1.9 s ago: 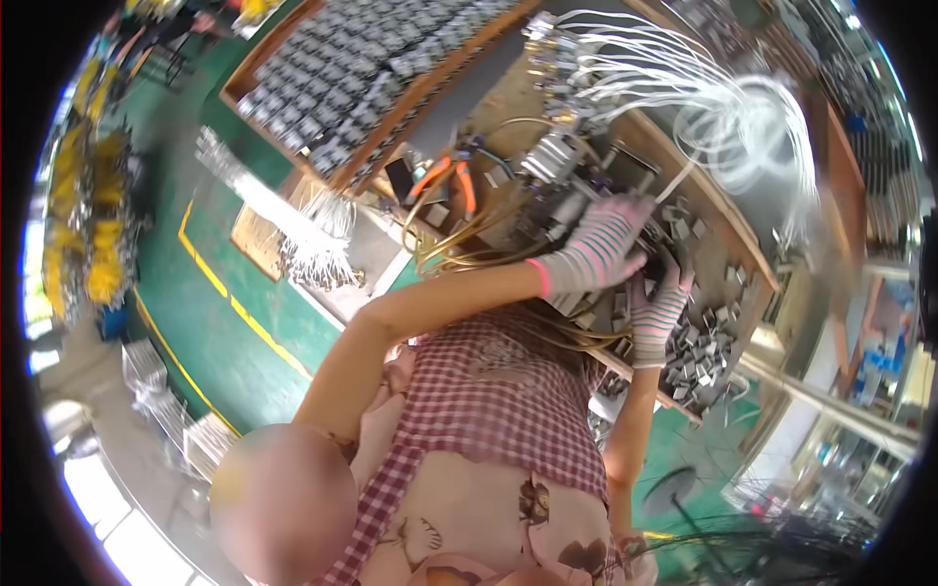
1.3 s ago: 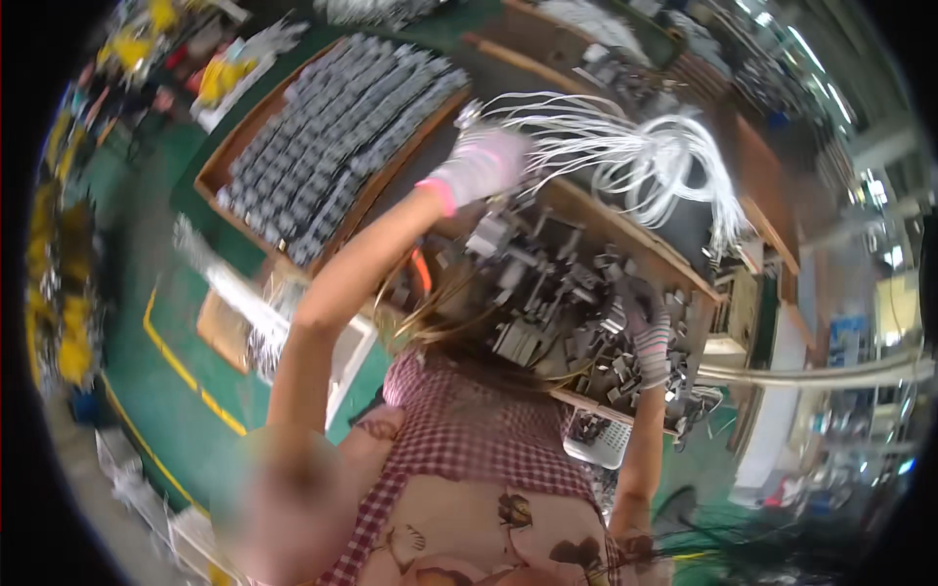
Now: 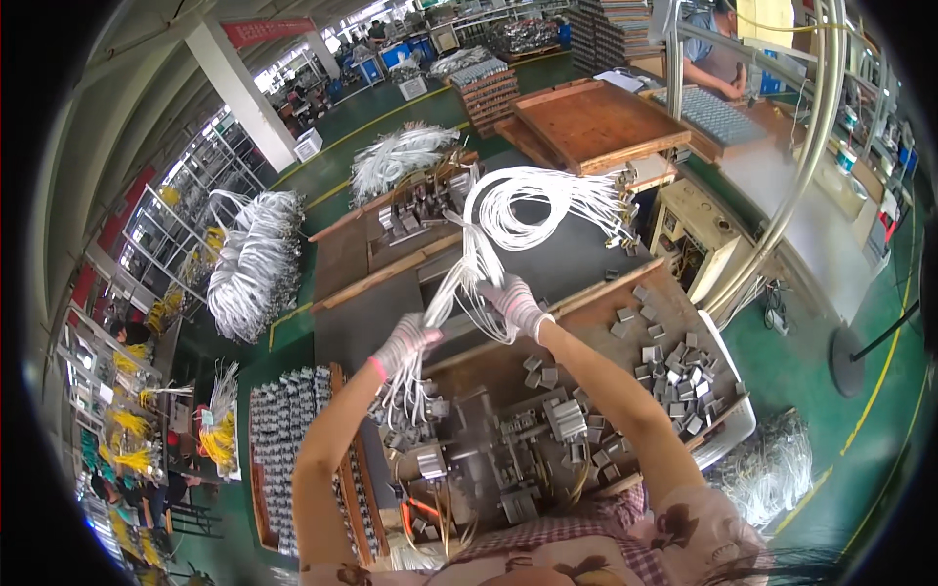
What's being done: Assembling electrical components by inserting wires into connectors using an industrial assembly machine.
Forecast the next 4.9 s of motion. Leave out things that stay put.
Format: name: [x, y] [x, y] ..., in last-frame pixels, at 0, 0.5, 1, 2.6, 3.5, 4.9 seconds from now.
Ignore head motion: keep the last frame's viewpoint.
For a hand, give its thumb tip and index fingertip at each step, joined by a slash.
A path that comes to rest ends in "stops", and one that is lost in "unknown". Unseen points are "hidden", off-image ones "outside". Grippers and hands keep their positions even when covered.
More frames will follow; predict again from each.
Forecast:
bundle of white wires with connector blocks: [465, 274] [536, 217] [835, 362] [751, 529] hidden hidden
coiled bundle of white wires with yellow terminals: [536, 201] [536, 201] [536, 201] [536, 201] [536, 201] [558, 217]
left hand: [441, 336]/[438, 333] [402, 361]/[361, 309] [698, 452]/[699, 407] [636, 492]/[658, 466] [500, 320]/[487, 298] [499, 455]/[492, 435]
right hand: [473, 293]/[477, 289] [384, 279]/[381, 250] [876, 463]/[857, 445] [694, 544]/[683, 547] [641, 350]/[649, 327] [589, 210]/[579, 180]

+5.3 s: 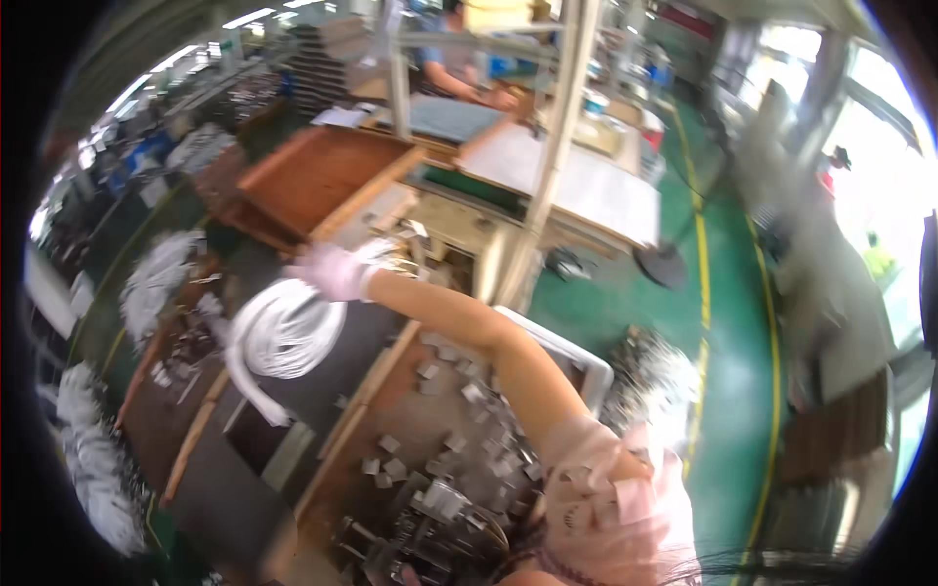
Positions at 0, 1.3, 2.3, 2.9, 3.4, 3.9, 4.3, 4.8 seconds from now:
coiled bundle of white wires with yellow terminals: [293, 322] [294, 401] [312, 396] [307, 394] [314, 393] [303, 405] [310, 400] [301, 396]
left hand: [398, 563]/[383, 550] [293, 426]/[292, 412] [396, 429]/[377, 405] [398, 399]/[390, 397] [394, 419]/[391, 421] [390, 413]/[384, 410] [425, 440]/[416, 431] [388, 409]/[374, 396]
right hand: [317, 295]/[289, 276] [319, 401]/[316, 381] [379, 394]/[386, 346] [395, 393]/[392, 352] [400, 345]/[388, 314] [389, 388]/[390, 366] [402, 338]/[398, 326] [372, 371]/[369, 316]

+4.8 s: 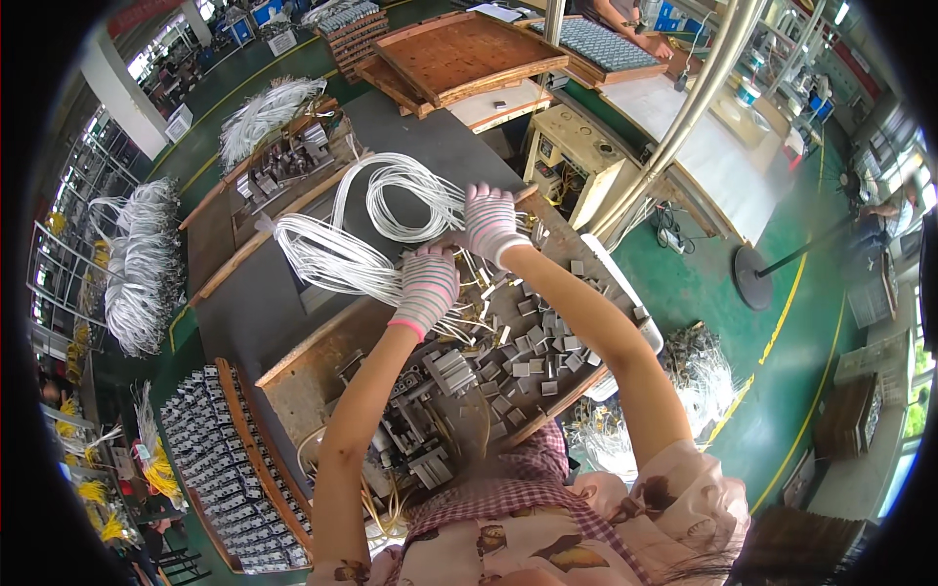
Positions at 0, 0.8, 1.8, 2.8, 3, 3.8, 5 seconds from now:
coiled bundle of white wires with yellow terminals: [378, 234] [383, 238] [394, 231] [411, 223] [402, 219] stops
white wire with yellow terminal: hidden hidden hidden hidden [440, 284] [388, 340] hidden
left hand: [452, 272]/[445, 257] [485, 286]/[482, 271] [432, 296]/[408, 275] [450, 303]/[448, 303] [472, 306]/[464, 316] [394, 380]/[407, 388] [203, 521]/[197, 516]
right hand: [453, 233]/[471, 184] [474, 223]/[464, 197] [452, 319]/[460, 275] [492, 330]/[493, 301] [482, 368]/[475, 336] [479, 408]/[481, 390] [502, 392]/[487, 377]

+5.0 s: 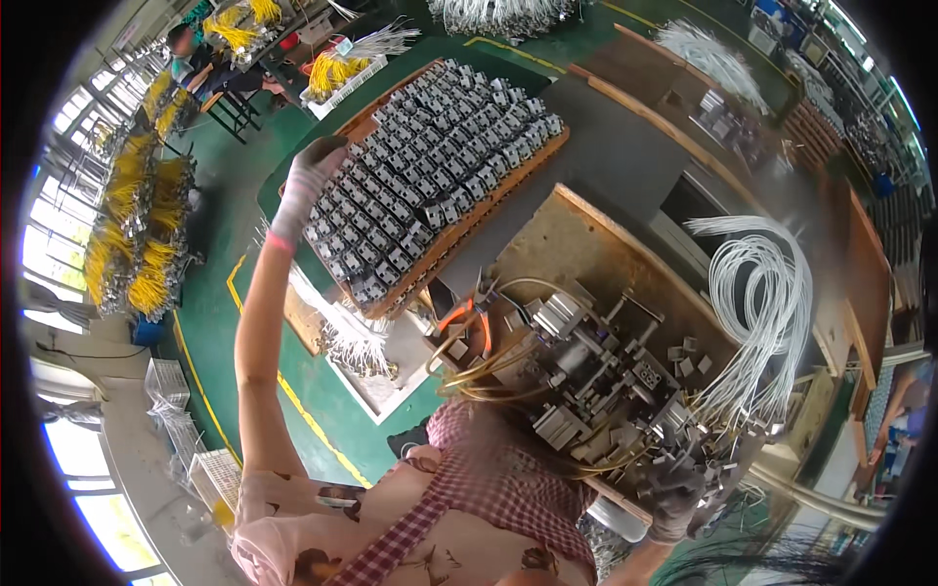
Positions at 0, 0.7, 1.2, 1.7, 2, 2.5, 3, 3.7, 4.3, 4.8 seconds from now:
white wire with yellow terminal: hidden hidden [687, 370] [678, 363] [675, 360] [678, 344] [675, 340] [687, 318] [661, 215] [661, 215]
gray metal connector block: [340, 152] [367, 128] [565, 360] [581, 401] [579, 408] [587, 387] [580, 387] [623, 351] [576, 227] [576, 227]
gray metal connector block: hidden hidden hidden hidden hidden hidden hidden hidden [383, 117] [449, 185]
left hand: [343, 151]/[344, 139] [362, 112]/[362, 117] [561, 394]/[588, 334] [582, 437]/[629, 379] [583, 436]/[611, 384] [583, 403]/[605, 365] [563, 392]/[589, 386] [640, 348]/[628, 353] [387, 111]/[387, 103] [464, 187]/[482, 160]
right hand: [656, 467]/[667, 450] [646, 458]/[657, 451] [613, 423]/[642, 392] [601, 422]/[636, 398] [590, 426]/[627, 394] [590, 408]/[623, 373] [595, 407]/[640, 372] [676, 456]/[690, 450] [663, 445]/[672, 437] [654, 454]/[676, 426]

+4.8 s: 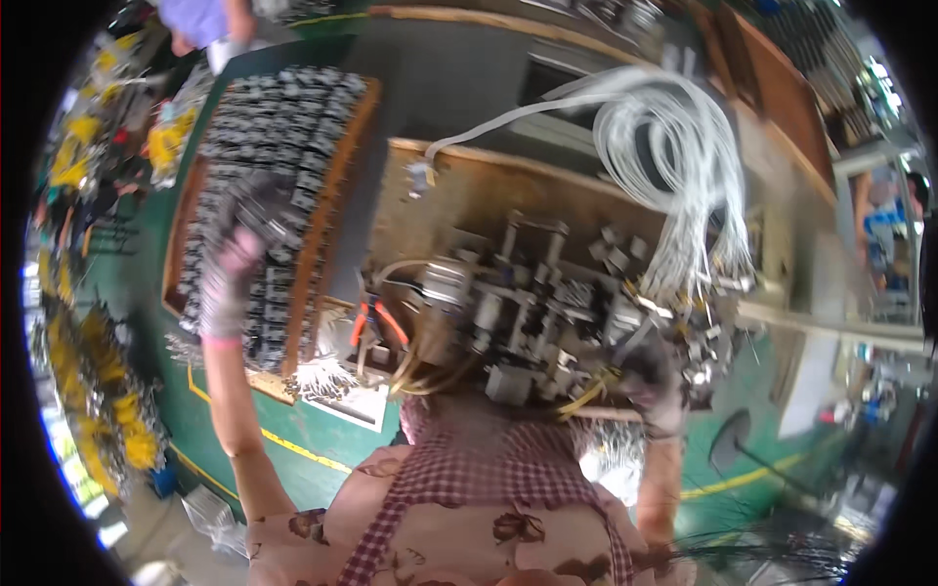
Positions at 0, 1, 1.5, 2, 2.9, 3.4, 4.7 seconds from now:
white wire with yellow terminal: hidden [633, 266] [617, 246] [618, 224] [595, 195] [553, 166] [553, 166]
gray metal connector block: [268, 217] [525, 340] [535, 328] [528, 320] [492, 241] [462, 207] [462, 207]
gray metal connector block: hidden hidden hidden hidden hidden [206, 148] [532, 351]
left hand: [259, 229]/[278, 178] [529, 373]/[540, 305] [533, 350]/[526, 305] [500, 341]/[523, 319] [499, 254]/[495, 227] [193, 163]/[191, 153] [535, 395]/[549, 310]
right hand: [618, 375]/[629, 337] [535, 363]/[553, 330] [530, 363]/[547, 309] [529, 334]/[553, 279] [639, 288]/[659, 276] [677, 298]/[679, 273] [541, 373]/[559, 340]

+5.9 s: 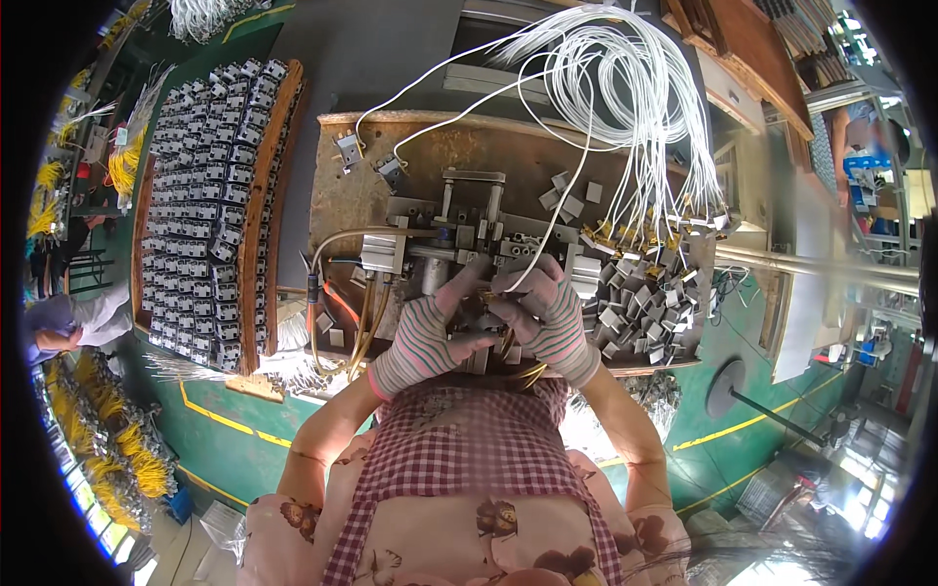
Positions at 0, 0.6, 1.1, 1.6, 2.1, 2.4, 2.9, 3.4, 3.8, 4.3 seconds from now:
white wire with yellow terminal: [563, 198] [544, 188] [549, 182] [549, 179] [552, 175] [540, 182] [449, 132] [402, 132] stops
gray metal connector block: [481, 303] [481, 291] [473, 283] [473, 280] [476, 280] [473, 278] [364, 180] [325, 188] stops
gray metal connector block: hidden hidden hidden hidden hidden hidden hidden hidden [173, 154] [395, 291]
left hand: [492, 342]/[476, 264] [482, 310]/[473, 271] [454, 311]/[476, 286] [449, 300]/[476, 277] [450, 308]/[470, 285] [448, 301]/[471, 275] [375, 188]/[369, 164] [149, 157]/[153, 163] [164, 139]/[164, 148] [391, 327]/[386, 241]
right hand: [496, 303]/[500, 285] [484, 325]/[489, 266] [479, 302]/[481, 257] [489, 275]/[510, 241] [480, 299]/[507, 248] [567, 264]/[580, 242] [647, 275]/[659, 237] [616, 311]/[615, 296] [621, 305]/[623, 289] [488, 354]/[481, 305]

